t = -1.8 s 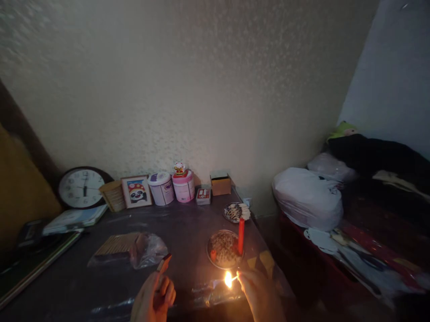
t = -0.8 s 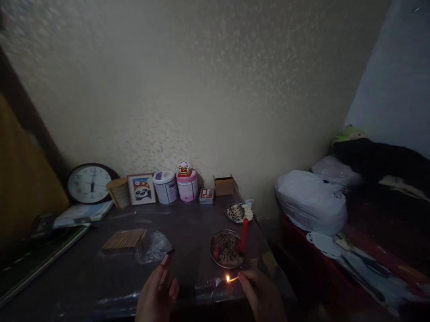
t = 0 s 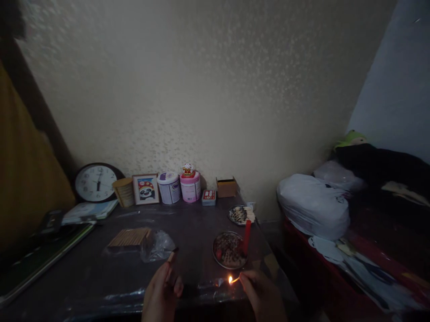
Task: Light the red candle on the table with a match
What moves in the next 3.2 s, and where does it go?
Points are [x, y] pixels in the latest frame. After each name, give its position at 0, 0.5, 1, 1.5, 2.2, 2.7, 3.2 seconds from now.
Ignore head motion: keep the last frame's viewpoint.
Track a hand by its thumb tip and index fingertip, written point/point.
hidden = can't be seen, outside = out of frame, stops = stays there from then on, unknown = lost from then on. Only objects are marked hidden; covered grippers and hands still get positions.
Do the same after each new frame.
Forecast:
wooden match: [235, 280] [233, 273] [230, 248] [229, 246] [222, 248] stops
left hand: [170, 261]/[175, 255] [169, 260]/[176, 254] [166, 257]/[173, 250] [167, 259]/[169, 271] [166, 258]/[171, 263] [167, 258]/[170, 268] [166, 258]/[172, 259]
right hand: [242, 275]/[238, 284] [240, 272]/[237, 277] [236, 252]/[234, 255] [236, 250]/[234, 250] [229, 250]/[226, 250] stops

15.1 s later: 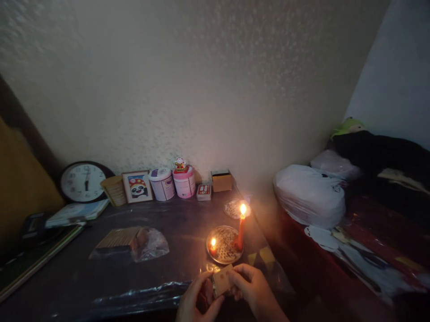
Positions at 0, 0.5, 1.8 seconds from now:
left hand: [220, 294]/[214, 275] [217, 291]/[213, 273] [232, 309]/[231, 295]
right hand: [227, 270]/[228, 281] [233, 264]/[234, 275] [226, 301]/[223, 312]

